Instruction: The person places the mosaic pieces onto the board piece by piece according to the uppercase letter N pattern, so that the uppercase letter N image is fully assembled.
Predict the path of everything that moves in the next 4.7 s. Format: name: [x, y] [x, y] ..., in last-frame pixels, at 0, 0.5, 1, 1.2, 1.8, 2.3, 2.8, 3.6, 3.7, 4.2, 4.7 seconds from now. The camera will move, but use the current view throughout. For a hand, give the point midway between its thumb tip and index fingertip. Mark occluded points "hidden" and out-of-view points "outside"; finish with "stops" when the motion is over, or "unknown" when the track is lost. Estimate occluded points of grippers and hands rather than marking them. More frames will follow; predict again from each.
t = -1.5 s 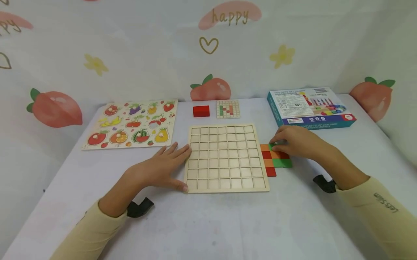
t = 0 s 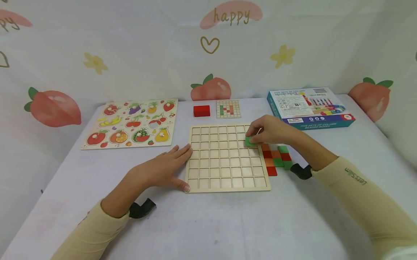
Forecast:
green square tile: [250, 143] [222, 143] [208, 143] [205, 143] stops
right hand: [247, 141] [221, 140] [206, 141] [203, 142] [202, 143] [202, 142] [215, 153] [285, 151] [285, 152] [285, 151] [285, 147]

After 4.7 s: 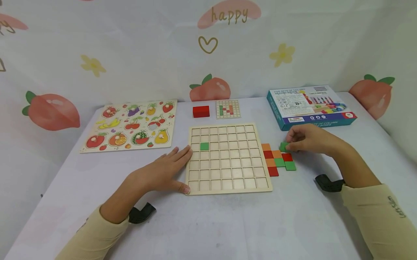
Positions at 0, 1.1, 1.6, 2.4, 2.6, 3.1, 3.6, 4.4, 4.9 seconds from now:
green square tile: [284, 147] [233, 152] [213, 154] [205, 155] stops
right hand: [285, 147] [234, 150] [213, 152] [206, 154] [205, 154] [240, 156] [286, 168] [281, 168] [280, 169]

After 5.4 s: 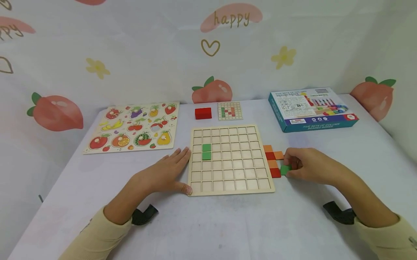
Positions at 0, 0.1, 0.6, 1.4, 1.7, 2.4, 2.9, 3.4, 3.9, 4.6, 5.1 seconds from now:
green square tile: [285, 170] [285, 170] [279, 167] [240, 168] [230, 167] [209, 165] stops
right hand: [284, 173] [284, 174] [280, 168] [241, 169] [230, 167] [209, 164] [207, 166] [211, 165] [259, 164] [294, 172] [292, 169]

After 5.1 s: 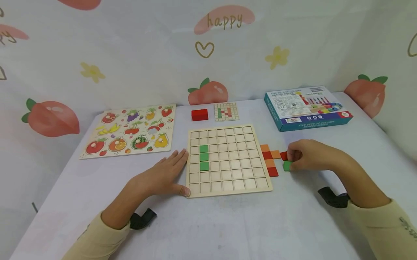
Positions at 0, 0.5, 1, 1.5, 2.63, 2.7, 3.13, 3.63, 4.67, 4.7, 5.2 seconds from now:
green square tile: [288, 166] [282, 164] [255, 166] [225, 174] [204, 177] stops
red square tile: [285, 155] [285, 155] [285, 155] [285, 155] [285, 155] [285, 155] [285, 155] [285, 155] [286, 156] [286, 156] [273, 153]
right hand: [289, 168] [281, 164] [255, 166] [226, 173] [202, 179] [202, 180] [225, 172] [283, 156] [286, 155] [286, 155] [272, 152]

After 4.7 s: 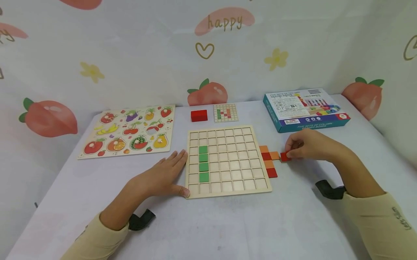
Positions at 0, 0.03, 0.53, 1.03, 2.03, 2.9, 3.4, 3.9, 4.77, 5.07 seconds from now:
red square tile: [285, 157] [285, 157] [272, 154] [245, 153] [215, 157] stops
red square tile: [267, 156] [267, 156] [267, 156] [267, 156] hidden hidden [265, 157] [266, 156] [262, 153] [250, 155]
right hand: [285, 156] [285, 156] [271, 153] [245, 152] [216, 156] [227, 160] [264, 161] [263, 160] [260, 153] [249, 155]

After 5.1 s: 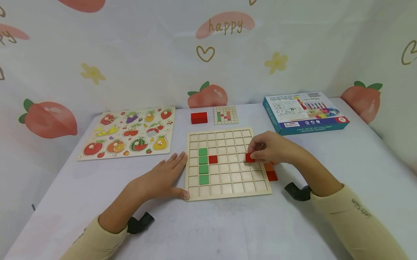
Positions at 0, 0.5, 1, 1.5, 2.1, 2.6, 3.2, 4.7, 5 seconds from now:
red square tile: [250, 157] [232, 164] [224, 168] stops
red square tile: [272, 176] [272, 176] [272, 176] [272, 176] [272, 176] [272, 178] [275, 169] [236, 177] [236, 177]
right hand: [249, 157] [231, 163] [223, 167] [228, 167] [258, 174] [271, 182] [274, 168] [236, 176] [237, 176]

